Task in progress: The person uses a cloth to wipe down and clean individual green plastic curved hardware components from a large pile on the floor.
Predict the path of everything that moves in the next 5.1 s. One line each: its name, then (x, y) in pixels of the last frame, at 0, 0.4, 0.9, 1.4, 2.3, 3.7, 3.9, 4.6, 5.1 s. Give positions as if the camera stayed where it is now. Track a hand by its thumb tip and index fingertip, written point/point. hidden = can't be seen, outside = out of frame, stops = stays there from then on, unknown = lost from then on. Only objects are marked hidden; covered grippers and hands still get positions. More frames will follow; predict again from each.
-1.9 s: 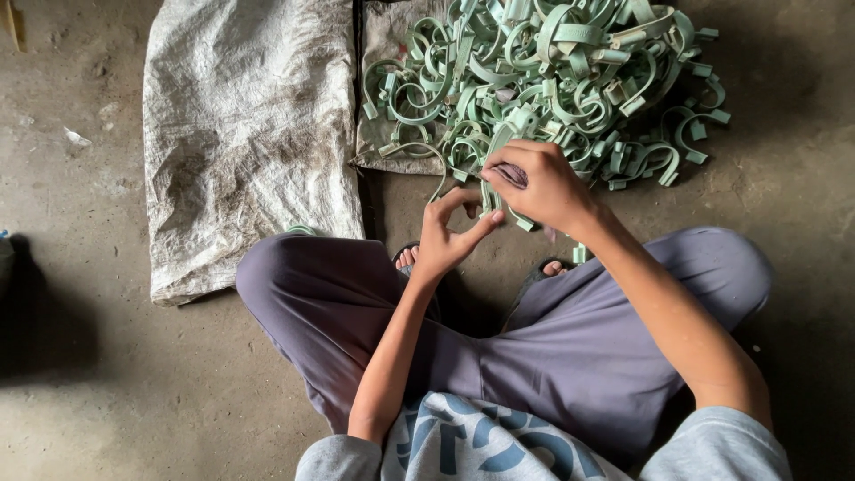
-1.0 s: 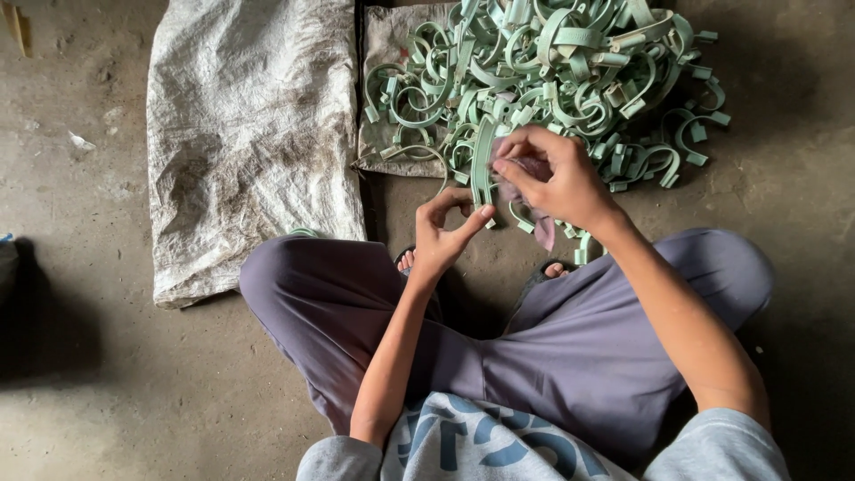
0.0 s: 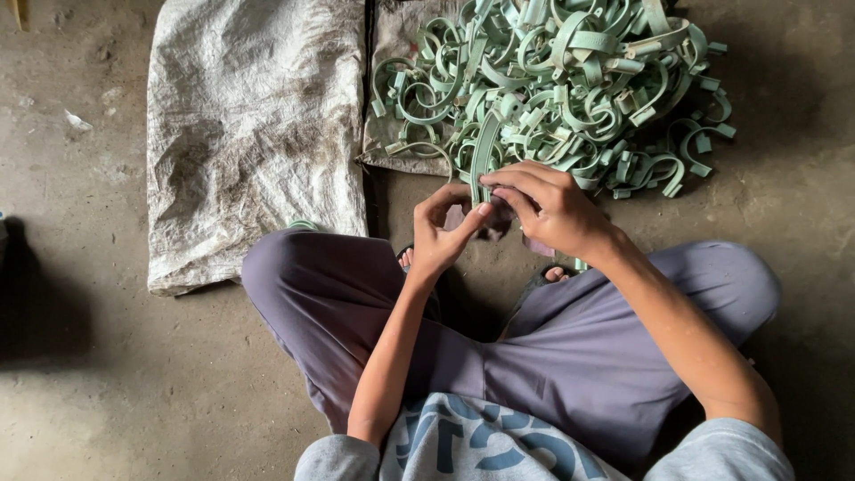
pink cloth rag: (505, 220) (550, 154) (492, 230) (515, 215) (499, 220) (489, 227) (498, 205) (494, 221) (487, 216)
mint green curved plastic clamp: (484, 154) (484, 157) (484, 155) (485, 151) (481, 162) (466, 175) (463, 173) (470, 173) (470, 169)
left hand: (494, 206)/(484, 198) (495, 209)/(483, 205) (488, 204)/(479, 206) (480, 198)/(476, 202) (479, 189)/(474, 207) (470, 203)/(456, 177) (471, 202)/(456, 176) (479, 212)/(459, 175) (473, 209)/(459, 173)
right hand: (495, 187)/(481, 181) (498, 166)/(489, 158) (491, 179)/(483, 173) (487, 188)/(477, 186) (495, 165)/(484, 161) (483, 204)/(476, 202) (495, 185)/(488, 184) (485, 189)/(479, 184) (480, 191)/(472, 187)

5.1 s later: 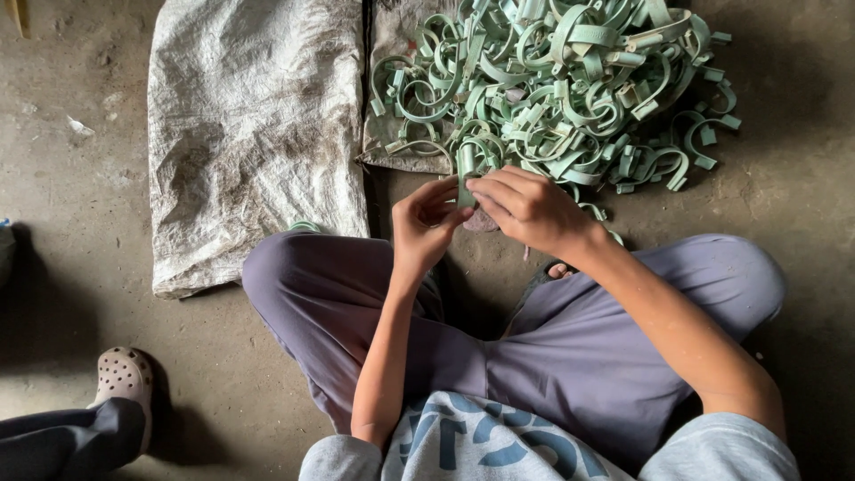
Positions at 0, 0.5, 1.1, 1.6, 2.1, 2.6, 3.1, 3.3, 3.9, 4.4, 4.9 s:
pink cloth rag: (484, 218) (494, 237) (509, 235) (565, 177) (487, 211) (483, 217) (489, 210) (480, 223) (497, 182) (515, 192) (493, 214)
mint green curved plastic clamp: (466, 171) (445, 187) (488, 171) (474, 162) (463, 164) (451, 152) (459, 161) (447, 152) (451, 147) (467, 151) (477, 161)
left hand: (470, 211)/(455, 175) (446, 184)/(419, 157) (497, 217)/(489, 196) (486, 201)/(483, 190) (471, 196)/(475, 187) (457, 184)/(464, 176) (467, 194)/(468, 185) (455, 181)/(461, 173) (449, 185)/(460, 176) (464, 196)/(464, 171) (475, 209)/(469, 176)
right hand: (476, 193)/(468, 189) (472, 228)/(477, 205) (482, 164)/(496, 185) (482, 190)/(484, 191) (475, 193)/(469, 188) (475, 192)/(467, 190) (475, 186)/(472, 183) (478, 196)/(469, 194) (497, 162)/(496, 159) (506, 159)/(507, 129) (481, 185)/(478, 178)

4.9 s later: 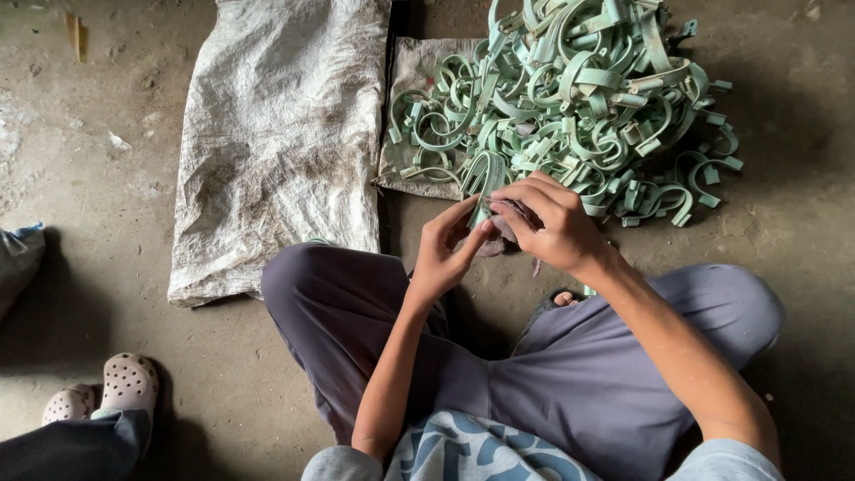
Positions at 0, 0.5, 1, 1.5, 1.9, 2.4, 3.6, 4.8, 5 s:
pink cloth rag: (502, 230) (554, 201) (540, 213) (500, 223) (503, 230) (515, 231) (514, 230) (519, 208) (539, 217)
mint green curved plastic clamp: (489, 182) (487, 176) (486, 175) (471, 172) (486, 181) (496, 187) (486, 192) (491, 196) (494, 216)
left hand: (486, 226)/(481, 196) (487, 222)/(481, 195) (481, 221)/(476, 195) (469, 215)/(466, 188) (482, 220)/(480, 193) (494, 228)/(493, 200) (499, 255)/(485, 206) (486, 225)/(482, 202) (480, 213)/(481, 198)
right hand: (492, 202)/(490, 196) (487, 207)/(484, 202) (492, 203)/(490, 200) (499, 200)/(495, 195) (501, 193)/(498, 194) (514, 176)/(512, 175) (499, 208)/(499, 204) (512, 191)/(508, 189) (506, 198)/(504, 194)

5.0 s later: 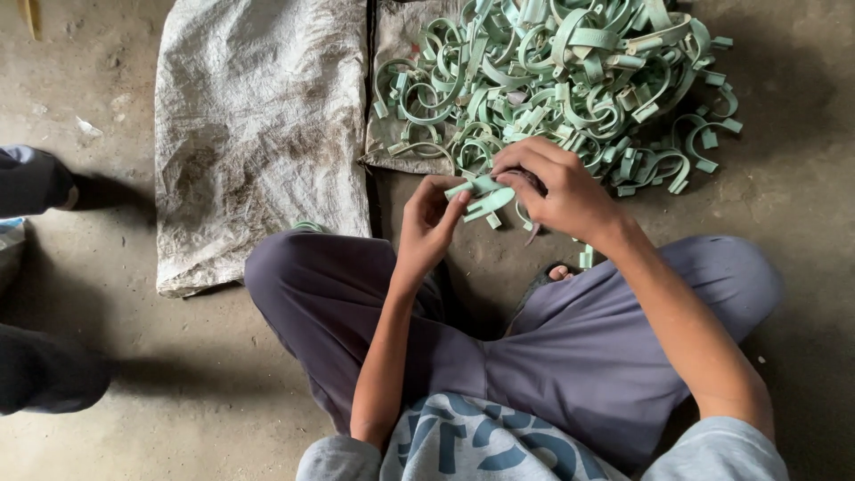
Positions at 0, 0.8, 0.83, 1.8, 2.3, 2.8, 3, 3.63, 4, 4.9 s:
pink cloth rag: (530, 194) (507, 206) (507, 206) (517, 197) (526, 206) (497, 236) (507, 225) (502, 223) (505, 220) (522, 213)
mint green curved plastic clamp: (484, 195) (477, 168) (480, 168) (491, 173) (442, 165) (449, 167) (460, 166) (470, 140) (475, 139) (485, 146)
left hand: (468, 192)/(469, 176) (491, 206)/(488, 202) (490, 205)/(487, 201) (497, 210)/(497, 205) (423, 186)/(435, 170) (430, 182)/(417, 156) (471, 191)/(451, 175) (485, 199)/(465, 174) (479, 197)/(467, 177) (484, 200)/(481, 183)
right hand: (495, 175)/(493, 171) (490, 175)/(486, 167) (490, 173)/(487, 166) (505, 153)/(506, 156) (507, 174)/(503, 166) (483, 192)/(483, 180) (488, 178)/(487, 168) (477, 182)/(478, 174) (485, 174)/(484, 165) (487, 187)/(480, 183)

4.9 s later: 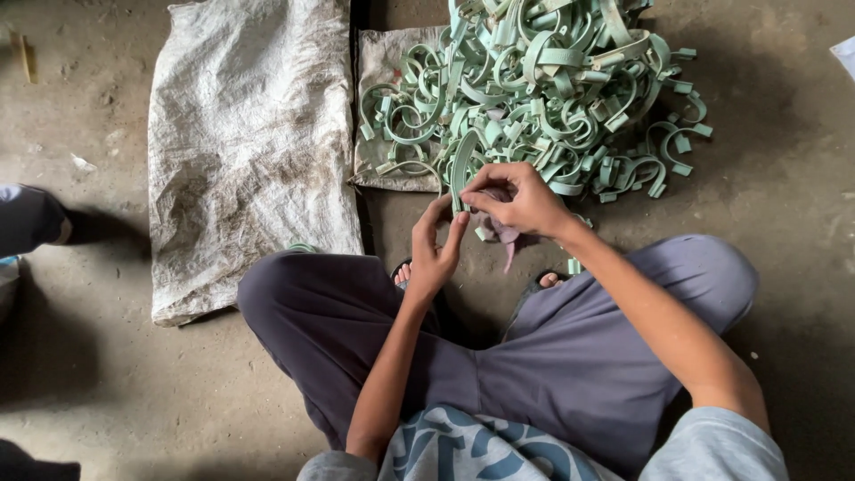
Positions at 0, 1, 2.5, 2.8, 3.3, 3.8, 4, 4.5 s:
pink cloth rag: (501, 224) (471, 234) (463, 211) (458, 215) (464, 218) (473, 209) (481, 209) (564, 166)
mint green curved plastic clamp: (462, 163) (435, 189) (274, 250) (256, 264) (226, 264) (297, 263) (297, 256) (293, 254)
left hand: (464, 214)/(461, 198) (439, 236)/(442, 233) (286, 269)/(273, 260) (256, 302)/(218, 310) (223, 304)/(202, 306) (274, 265)/(268, 265) (273, 263)/(262, 266) (392, 239)/(408, 224)
right hand: (466, 201)/(460, 198) (437, 198)/(441, 203) (482, 165)/(486, 164) (473, 160)/(478, 160) (477, 164)/(483, 162) (490, 164)/(494, 162) (507, 162)/(512, 162) (621, 110)/(634, 104)

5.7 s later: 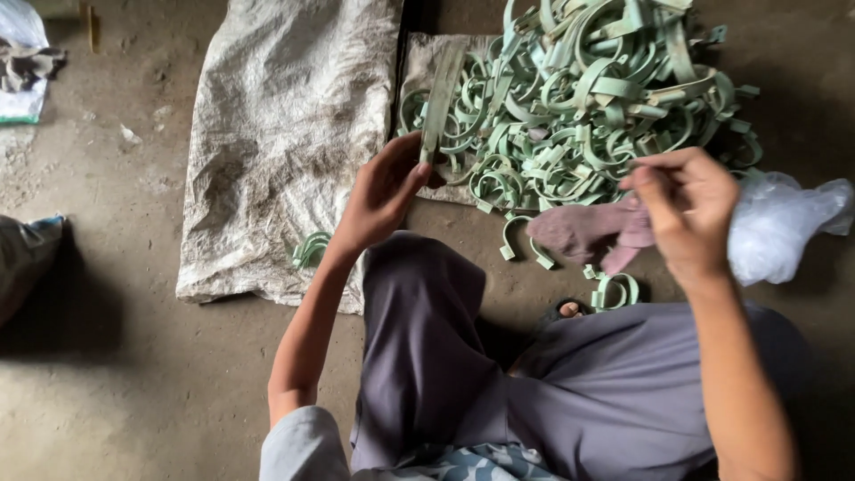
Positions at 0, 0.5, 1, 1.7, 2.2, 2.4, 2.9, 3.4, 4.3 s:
pink cloth rag: (598, 231) (527, 253) (620, 237) (521, 281) (500, 256) (501, 237) (499, 248) (434, 263) (404, 219)
dirty green curved plastic clamp: (440, 104) (514, 177) (522, 188) (466, 168) (440, 154) (440, 149) (436, 153) (379, 167) (358, 147)
crumpled translucent plastic bag: (782, 224) (782, 224) (782, 224) (782, 224) (784, 213) (787, 208) (811, 200) (538, 22) outside
left hand: (430, 172)/(433, 137) (503, 246)/(501, 211) (513, 249)/(512, 219) (495, 241)/(500, 215) (478, 226)/(486, 218) (478, 221)/(482, 214) (477, 221)/(485, 212) (416, 227)/(428, 217) (394, 208)/(404, 195)
right hand: (633, 173)/(638, 168) (516, 220)/(510, 216) (520, 225)/(515, 225) (504, 231)/(505, 221) (766, 196)/(818, 194) (728, 220)/(801, 230) (793, 215)/(821, 220) (567, 66)/(571, 17) (423, 73)/(423, 71)

